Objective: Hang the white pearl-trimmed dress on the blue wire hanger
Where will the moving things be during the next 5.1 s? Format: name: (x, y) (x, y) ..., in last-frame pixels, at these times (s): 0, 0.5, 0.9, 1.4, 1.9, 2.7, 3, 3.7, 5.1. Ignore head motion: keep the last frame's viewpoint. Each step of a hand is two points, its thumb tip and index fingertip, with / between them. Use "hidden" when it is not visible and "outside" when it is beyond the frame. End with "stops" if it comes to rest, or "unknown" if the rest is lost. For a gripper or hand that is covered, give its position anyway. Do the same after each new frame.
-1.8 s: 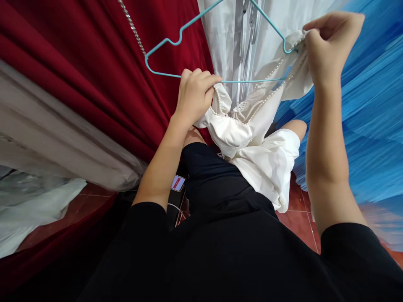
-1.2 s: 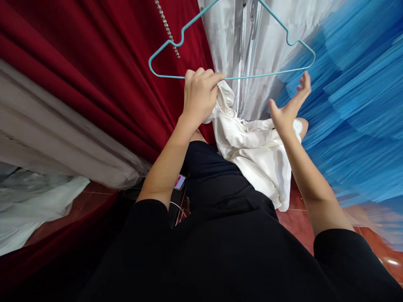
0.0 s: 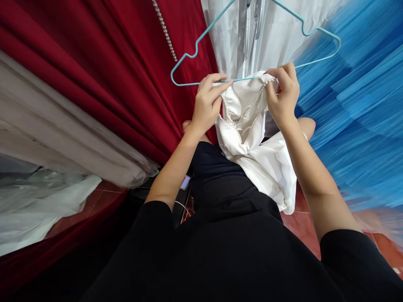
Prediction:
blue wire hanger: (252, 77) (251, 80) (255, 77) (249, 81) (249, 81) (246, 80) (245, 82) (244, 79) (239, 78)
white pearl-trimmed dress: (252, 147) (244, 145) (244, 143) (250, 140) (251, 139) (251, 142) (247, 140) (245, 136) (255, 143)
left hand: (224, 93)/(230, 87) (144, 63)/(138, 45) (249, 67)/(253, 58) (229, 86)/(244, 85) (233, 84)/(241, 85) (226, 84)/(240, 83) (229, 86)/(243, 85) (176, 58)/(183, 46) (214, 85)/(225, 82)
right hand: (269, 80)/(263, 76) (270, 77)/(265, 81) (274, 78)/(264, 80) (332, 81)/(341, 61) (330, 37)/(323, 35) (318, 56)/(315, 45) (265, 41)/(272, 13) (249, 82)/(245, 83) (339, 48)/(329, 45)

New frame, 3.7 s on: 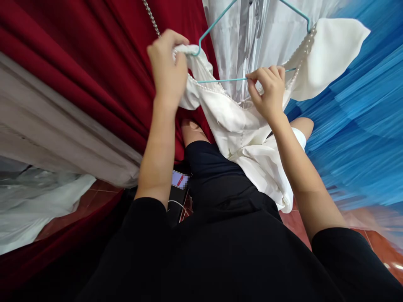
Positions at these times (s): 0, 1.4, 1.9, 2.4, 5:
blue wire hanger: (244, 79) (239, 77) (258, 74) (248, 77) (250, 81)
white pearl-trimmed dress: (244, 136) (254, 143) (254, 145) (253, 146) hidden
left hand: (175, 56)/(183, 43) (214, 84)/(225, 81) (218, 84)/(231, 83) (220, 87)/(229, 84) (232, 87)/(247, 83)
right hand: (249, 81)/(245, 82) (337, 50)/(327, 47) unknown

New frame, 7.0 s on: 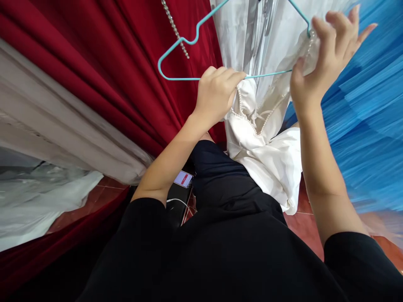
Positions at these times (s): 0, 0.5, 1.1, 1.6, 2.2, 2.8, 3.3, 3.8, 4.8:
blue wire hanger: (248, 77) (247, 78) (252, 81) (257, 81) (261, 81) (257, 84) (256, 82) (255, 81) (250, 81)
white pearl-trimmed dress: (258, 147) (259, 143) (256, 152) (247, 146) (252, 146) (256, 143) (255, 142) (254, 142) (257, 143)
left hand: (238, 88)/(248, 81) (228, 79)/(235, 81) (232, 89)/(237, 83) (160, 48)/(158, 55) (256, 82)/(260, 87) (245, 86)/(256, 87) (243, 84)/(252, 88) (246, 83)/(253, 89) (224, 98)/(229, 95)
right hand: (301, 62)/(307, 30) (306, 62)/(297, 66) (261, 76)/(263, 85) (267, 78)/(269, 87) (267, 85)/(262, 85) (357, 34)/(363, 20) (324, 51)/(337, 50) (273, 54)/(273, 55) (250, 80)/(252, 84)

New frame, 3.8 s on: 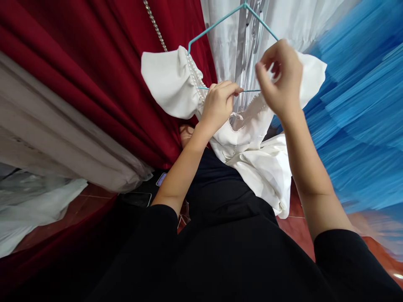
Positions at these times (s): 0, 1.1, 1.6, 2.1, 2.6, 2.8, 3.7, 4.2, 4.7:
blue wire hanger: (246, 91) (241, 90) (237, 89) (240, 88) (252, 86) (252, 87) (251, 89) (255, 86) (245, 91)
white pearl-trimmed dress: (246, 146) (249, 147) (253, 152) (253, 154) (248, 157) (241, 154) (243, 153) (243, 149) (247, 146)
left hand: (237, 92)/(244, 97) (217, 105)/(222, 102) (223, 93)/(233, 91) (224, 91)/(234, 88) (202, 114)/(206, 109) (171, 92)/(169, 86) (187, 41)/(192, 28) (237, 92)/(246, 92) (235, 93)/(242, 95)
right hand: (260, 68)/(260, 68) (241, 89)/(243, 93) (309, 60)/(298, 52) (274, 108)/(272, 107) (249, 92)/(250, 93) (249, 94)/(250, 93) (249, 93)/(248, 94) (291, 90)/(291, 83) (323, 52)/(329, 41)

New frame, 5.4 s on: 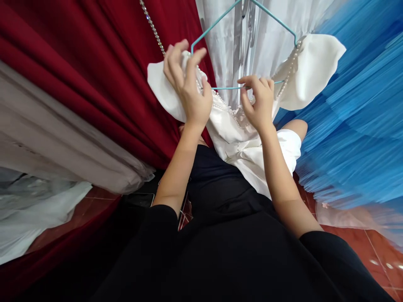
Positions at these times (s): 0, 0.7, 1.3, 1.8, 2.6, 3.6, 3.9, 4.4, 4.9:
blue wire hanger: (241, 87) (239, 88) (241, 88) (231, 87) (245, 86) (251, 84) (251, 84) (250, 86) (250, 88)
white pearl-trimmed dress: (241, 143) (243, 145) (255, 149) (254, 148) (254, 152) (242, 151) (242, 150) (246, 152) (250, 143)
left hand: (207, 69)/(205, 54) (188, 93)/(179, 89) (226, 94)/(234, 90) (220, 90)/(225, 89) (226, 90)/(234, 89) (161, 71)/(150, 73) (190, 26)/(174, 28) (235, 91)/(245, 90) (227, 91)/(239, 90)
right hand: (241, 91)/(236, 85) (244, 92)/(237, 91) (267, 77)/(267, 58) (313, 56)/(305, 55) (264, 105)/(262, 102) (248, 84)/(253, 87) (250, 83)/(253, 88) (263, 95)/(260, 88) (351, 55)/(359, 43)

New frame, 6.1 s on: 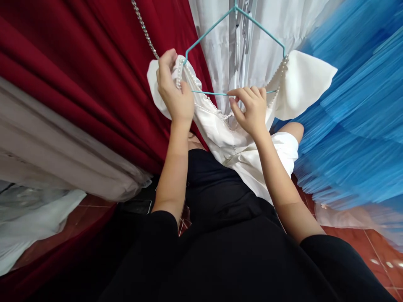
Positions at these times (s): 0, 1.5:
white pearl-trimmed dress: (239, 146) (250, 151)
left hand: (183, 68)/(178, 51) (216, 93)/(221, 92)
right hand: (235, 96)/(230, 94) (297, 59)/(287, 51)

